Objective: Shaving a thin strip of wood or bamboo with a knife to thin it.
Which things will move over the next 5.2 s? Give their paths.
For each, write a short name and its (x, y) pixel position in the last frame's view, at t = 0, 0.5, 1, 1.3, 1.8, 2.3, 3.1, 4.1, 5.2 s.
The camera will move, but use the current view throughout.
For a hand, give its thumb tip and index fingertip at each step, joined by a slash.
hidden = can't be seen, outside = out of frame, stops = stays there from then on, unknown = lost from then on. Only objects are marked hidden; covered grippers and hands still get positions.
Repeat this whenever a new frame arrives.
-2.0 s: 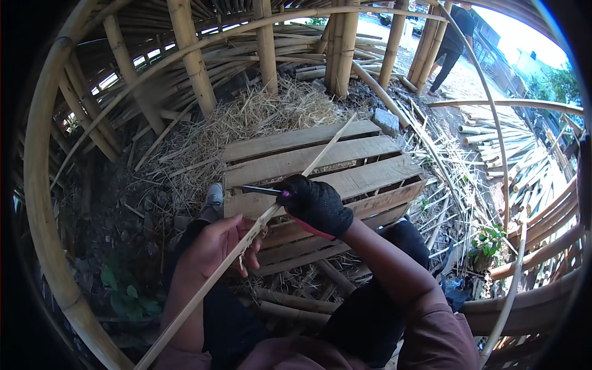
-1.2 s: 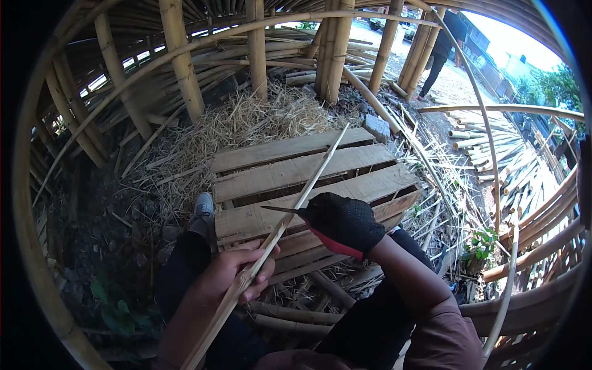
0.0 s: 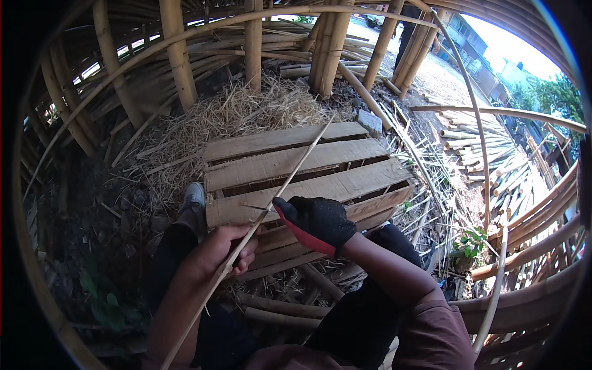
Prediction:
long thin bamboo strip: (252, 231) (273, 230) (274, 241) (270, 244) (271, 248) (271, 249) (266, 254) (272, 257) (269, 252)
small knife with pink handle: (276, 212) (283, 225) (292, 228) (283, 231) (287, 234) (306, 214) (294, 221) (337, 176) (346, 164)
left hand: (249, 221)/(259, 233) (258, 232)/(270, 245) (261, 237)/(272, 252) (260, 240)/(271, 256) (261, 242)/(272, 262) (268, 234)/(278, 251) (262, 239)/(273, 258) (273, 236)/(281, 254) (270, 239)/(279, 256)
right hand: (278, 204)/(292, 215) (285, 215)/(298, 230) (293, 214)/(308, 227) (293, 212)/(309, 230) (293, 212)/(313, 229) (306, 191)/(324, 206) (302, 195)/(322, 211) (335, 169)/(346, 175) (336, 162)/(352, 175)

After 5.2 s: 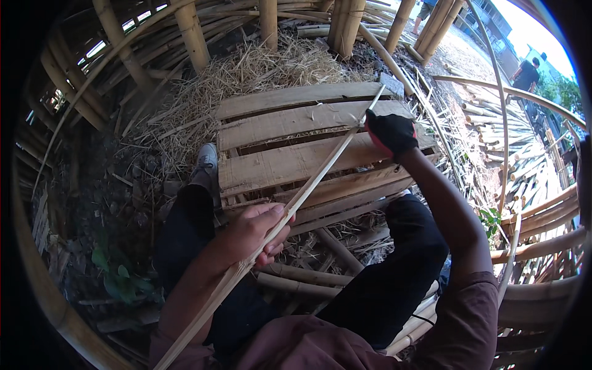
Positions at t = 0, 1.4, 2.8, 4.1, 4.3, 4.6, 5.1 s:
long thin bamboo strip: (284, 217) (282, 214) (280, 217) (278, 209) (271, 214) (279, 218) (276, 220)
small knife with pink handle: (365, 126) (345, 142) (346, 143) (349, 121) (322, 139) (349, 120) (353, 129)
left hand: (285, 203)/(294, 222) (281, 202)/(289, 221) (281, 206)/(290, 225) (275, 200)/(283, 213) (274, 198)/(281, 212) (281, 199)/(290, 213) (276, 204)/(286, 217)
right hand: (355, 124)/(371, 139) (351, 136)/(364, 148) (347, 141)/(363, 156) (357, 118)/(363, 127) (336, 131)/(343, 141) (354, 116)/(360, 126) (363, 121)/(368, 132)

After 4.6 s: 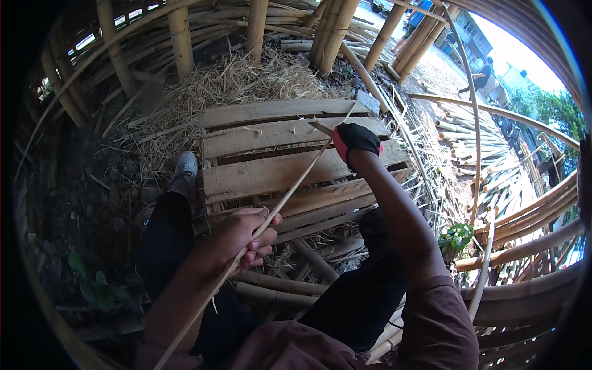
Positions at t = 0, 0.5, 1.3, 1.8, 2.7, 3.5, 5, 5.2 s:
long thin bamboo strip: (265, 225) (262, 227) (260, 227) (256, 232) (256, 231) (256, 229) (254, 218) (248, 221)
small knife with pink handle: (331, 134) (333, 143) (312, 146) (334, 140) (312, 145) (331, 142) (318, 139) (287, 164)
left hand: (266, 207)/(276, 221) (262, 211)/(272, 224) (260, 209)/(270, 222) (262, 209)/(272, 221) (260, 208)/(270, 222) (256, 213)/(267, 229) (249, 222)/(255, 225) (247, 223)/(252, 225)
right hand: (336, 130)/(341, 139) (344, 135)/(347, 146) (323, 131)/(330, 146) (343, 134)/(350, 144) (323, 131)/(332, 147) (339, 132)/(346, 148) (322, 130)/(327, 150) (300, 146)/(310, 167)

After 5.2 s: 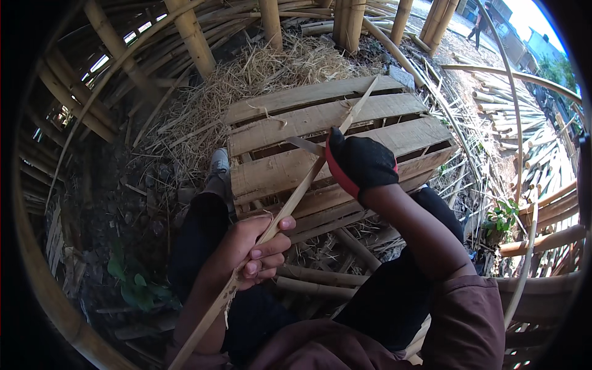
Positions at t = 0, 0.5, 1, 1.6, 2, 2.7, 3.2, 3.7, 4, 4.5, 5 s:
long thin bamboo strip: (281, 218) (287, 216) (286, 214) (287, 214) (299, 205) (314, 202) (313, 202) (316, 199) (319, 198) (327, 198) (324, 199)
small knife with pink handle: (323, 152) (336, 143) (346, 132) (343, 142) (318, 161) (371, 117) (360, 135) (358, 139) (376, 132) (336, 171) (356, 150)
left hand: (280, 220)/(285, 223) (282, 221)/(287, 226) (279, 216)/(286, 226) (279, 215)/(287, 226) (282, 213)/(297, 223) (288, 205)/(304, 229) (294, 205)/(305, 225) (302, 202)/(313, 220) (303, 200)/(314, 218) (312, 200)/(323, 217) (312, 200)/(323, 218)
right hand: (335, 131)/(348, 152) (350, 128)/(359, 136) (346, 121)/(357, 147) (342, 134)/(355, 154) (326, 150)/(319, 126) (377, 94)/(383, 119) (368, 116)/(379, 140) (374, 124)/(381, 143) (374, 122)/(382, 141) (354, 144)/(365, 170) (370, 137)/(377, 155)

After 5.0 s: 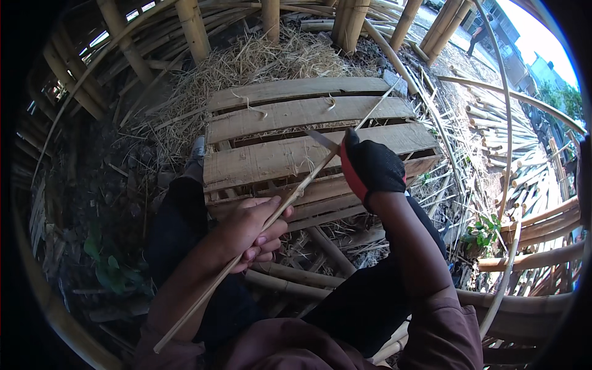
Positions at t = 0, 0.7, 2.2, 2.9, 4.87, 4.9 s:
small knife with pink handle: (337, 149) (297, 186) (359, 130) (334, 140) (331, 147) (332, 147)
left hand: (283, 195)/(293, 215) (284, 194)/(295, 212) (274, 196)/(279, 219) (272, 193)/(280, 215) (274, 191)/(287, 207) (275, 190)/(288, 207)
right hand: (352, 138)/(358, 156) (319, 170)/(324, 166) (356, 124)/(364, 145) (352, 127)/(357, 143) (337, 138)/(342, 150) (337, 138)/(342, 150)

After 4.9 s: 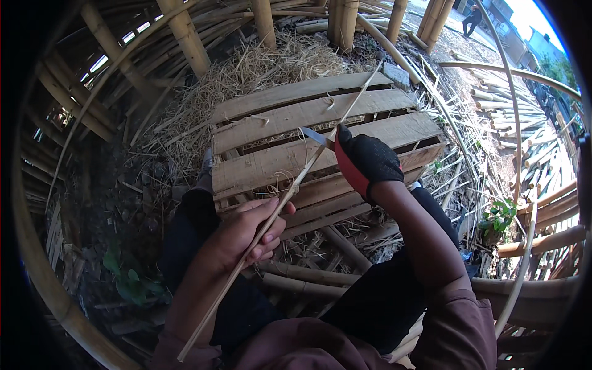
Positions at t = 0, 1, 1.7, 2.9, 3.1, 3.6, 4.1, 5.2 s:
long thin bamboo strip: (291, 191) (328, 157) (304, 160) (292, 178) (289, 180) (287, 185) (288, 181) (285, 177)
small knife with pink handle: (331, 145) (351, 120) (332, 131) (328, 132) (325, 138) (320, 147) (325, 144) (324, 150)
left hand: (276, 194)/(291, 209) (281, 208)/(291, 230) (264, 201)/(265, 228) (279, 186)/(276, 206) (279, 184)/(276, 206) (274, 192)/(271, 215) (272, 188)/(271, 212) (271, 186)/(269, 209)
right hand: (335, 136)/(342, 147) (358, 108)/(354, 136) (337, 114)/(348, 142) (334, 119)/(345, 137) (332, 126)/(344, 146) (325, 146)/(332, 134) (318, 142)/(335, 153) (319, 154)/(321, 168)

